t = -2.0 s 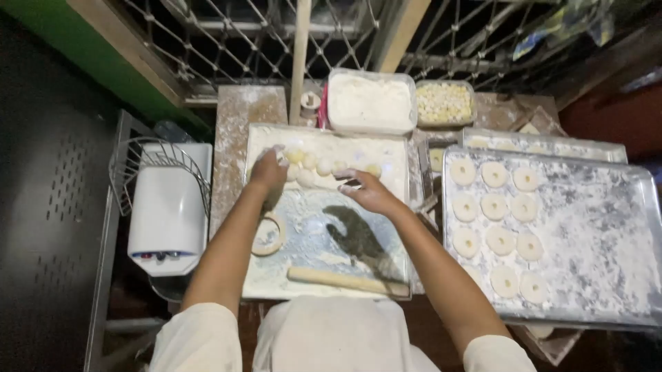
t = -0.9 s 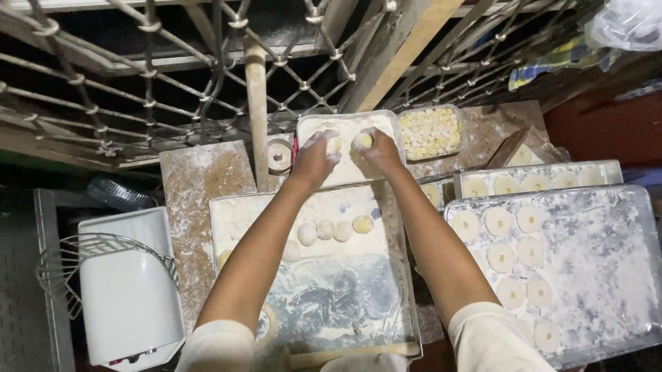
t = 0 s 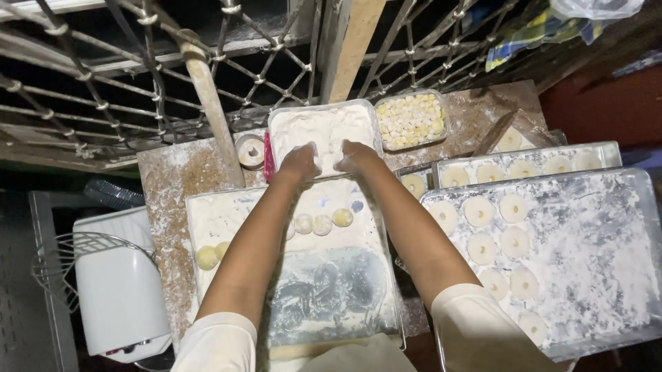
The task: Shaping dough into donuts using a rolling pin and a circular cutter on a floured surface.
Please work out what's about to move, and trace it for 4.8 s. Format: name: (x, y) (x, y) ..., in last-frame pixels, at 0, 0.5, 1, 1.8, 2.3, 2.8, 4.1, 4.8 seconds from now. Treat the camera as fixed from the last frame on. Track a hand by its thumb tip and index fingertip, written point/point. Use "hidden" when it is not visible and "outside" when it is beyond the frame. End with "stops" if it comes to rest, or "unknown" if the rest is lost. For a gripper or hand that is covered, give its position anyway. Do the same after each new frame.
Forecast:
dough ball: (310, 216) (313, 258) (311, 280) stops
dough ball: (346, 198) (352, 237) (342, 270) stops
dough ball: (289, 229) (289, 229) (290, 218) (266, 213) (276, 210) (273, 211) (264, 209) (264, 210)
left hand: (318, 171)/(315, 157) (314, 283)/(319, 269) (290, 239)/(280, 218) (259, 201)/(272, 205) (288, 222)/(279, 199) (283, 220)/(282, 205) (266, 224)/(267, 201) (270, 222)/(262, 207)
right hand: (336, 170)/(344, 155) (342, 241)/(351, 227) (335, 281)/(345, 258) (339, 274)/(349, 255) stops

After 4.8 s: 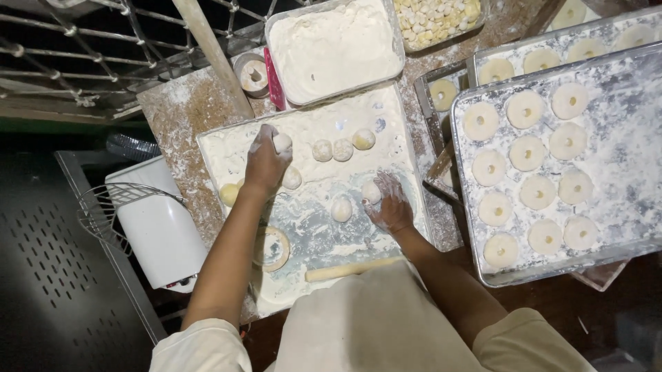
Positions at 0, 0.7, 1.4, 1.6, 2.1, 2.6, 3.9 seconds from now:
dough ball: (341, 209) (341, 209) (341, 209) (318, 213) (308, 220) (304, 219) (290, 234)
dough ball: (281, 144) (296, 143) (336, 225) (336, 232) (338, 243) (332, 230) (335, 224)
left hand: (288, 152)/(277, 138) (302, 143)/(298, 135) (297, 263)/(301, 238) (325, 252)/(312, 215) (314, 246)/(298, 224) (304, 242)/(304, 216) (336, 237)/(336, 213)
right hand: (366, 203)/(377, 181) (368, 205)/(380, 181) (339, 237)/(337, 222) (341, 242)/(339, 229) (345, 255)/(339, 238) (332, 243)/(331, 218) (369, 225)/(365, 201)

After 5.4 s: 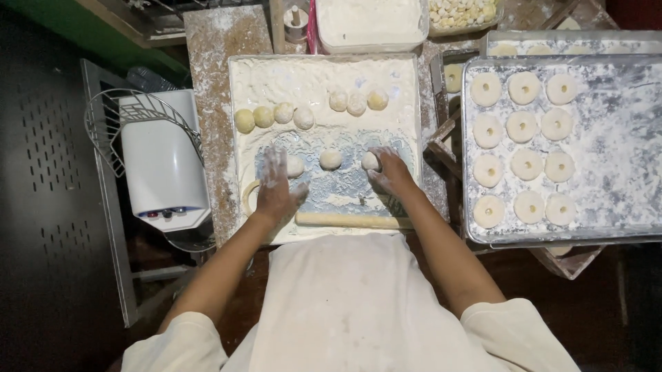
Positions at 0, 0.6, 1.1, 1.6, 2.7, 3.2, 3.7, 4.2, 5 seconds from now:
wooden rolling pin: (353, 220) (353, 220) (353, 220) (353, 220) (353, 220) (349, 193) (333, 156) (332, 143) (336, 118)
left hand: (307, 180)/(282, 148) (311, 162)/(283, 137) (296, 174)/(303, 140) (329, 175)/(336, 143) (293, 172)/(299, 144) (310, 182)/(307, 182) (292, 139)/(286, 147) (314, 142)/(296, 120) (329, 127)/(304, 93)
right hand: (368, 173)/(369, 150) (368, 173)/(372, 153) (366, 170)/(364, 147) (365, 170)/(364, 148) (389, 231)/(395, 212) (385, 206)/(389, 185) (369, 139)/(376, 140) (357, 140)/(371, 117) (353, 119)/(381, 93)

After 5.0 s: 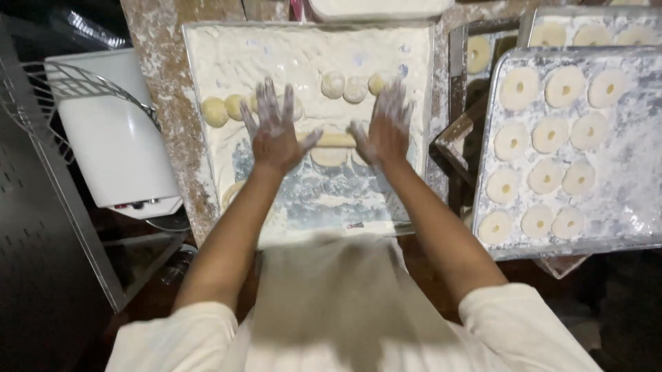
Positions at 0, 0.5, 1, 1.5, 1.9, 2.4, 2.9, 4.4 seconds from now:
wooden rolling pin: (331, 139) (329, 151) (332, 187) (321, 258) (321, 258) (321, 258) (349, 255) (324, 194)
dough ball: (287, 168) (287, 168) (290, 164) (292, 160) (282, 156) (280, 175) stops
left hand: (320, 132)/(288, 87) (318, 123)/(286, 78) (327, 192)/(299, 145) (289, 168)/(286, 144) (270, 155)/(267, 145) (278, 170)/(267, 157) (320, 189)/(333, 171) (319, 167)/(283, 119)
right hand: (350, 124)/(385, 89) (347, 114)/(387, 77) (347, 169)/(376, 135) (327, 168)/(319, 141) (332, 161)/(331, 145) (370, 164)/(371, 154) (377, 180)/(388, 149) (338, 161)/(376, 116)

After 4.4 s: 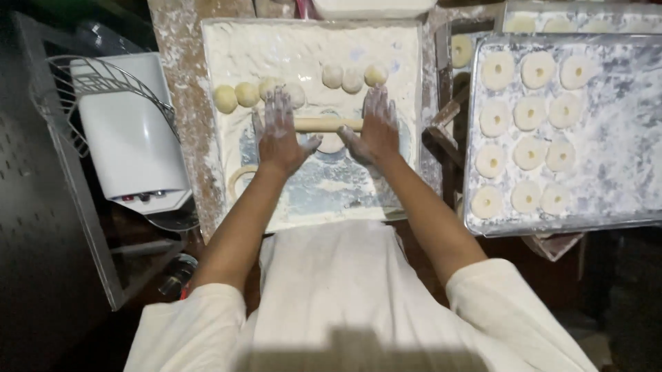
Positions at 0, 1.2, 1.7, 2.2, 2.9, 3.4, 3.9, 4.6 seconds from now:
wooden rolling pin: (326, 125) (332, 195) (337, 217) (338, 210) (341, 209) (341, 210) (346, 207) (356, 210)
wooden ring cutter: (251, 186) (257, 205) (277, 164) (290, 156) (306, 159) (319, 157) (334, 147) (365, 137)
dough ball: (283, 148) (283, 148) (281, 166) (295, 158) (260, 146) stops
dough ball: (330, 142) (330, 142) (330, 142) (330, 142) (330, 142) (324, 157) (341, 149) (313, 148)
left hand: (320, 142)/(288, 96) (282, 225)/(250, 185) (298, 180)/(269, 148) (307, 174)/(286, 142) (325, 175)/(300, 152) (338, 174)/(320, 142) (346, 169)/(336, 135) (380, 158)/(364, 124)
right hand: (337, 132)/(371, 92) (376, 206)/(367, 186) (380, 209)/(377, 195) (378, 203)/(384, 192) (380, 203)/(379, 190) (378, 205)/(381, 188) (382, 204)/(381, 192) (378, 209)/(380, 194)

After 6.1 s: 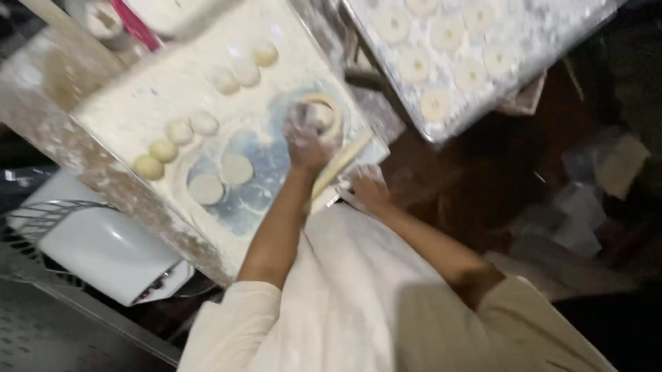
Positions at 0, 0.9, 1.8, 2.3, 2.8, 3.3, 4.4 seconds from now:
wooden ring cutter: (320, 116) (283, 154) (242, 179) (241, 225) (254, 233) stops
dough ball: (206, 189) (206, 189) (243, 178) (243, 165) stops
dough ball: (236, 169) (283, 158) (279, 139) stops
small metal hole cutter: hidden hidden hidden hidden (248, 189) (239, 177) (279, 139)
left hand: (337, 135)/(311, 110) (299, 169)/(280, 143) (262, 184)/(222, 175) (272, 229)/(226, 215) (240, 181)/(248, 176) (239, 170)/(248, 167) (285, 132)/(293, 134)
right hand: (349, 185)/(350, 172) (346, 183)/(346, 179) (329, 185)/(327, 182) (305, 177)/(304, 172) (294, 192)/(292, 182) (304, 197)/(300, 187) (326, 168)/(331, 164)

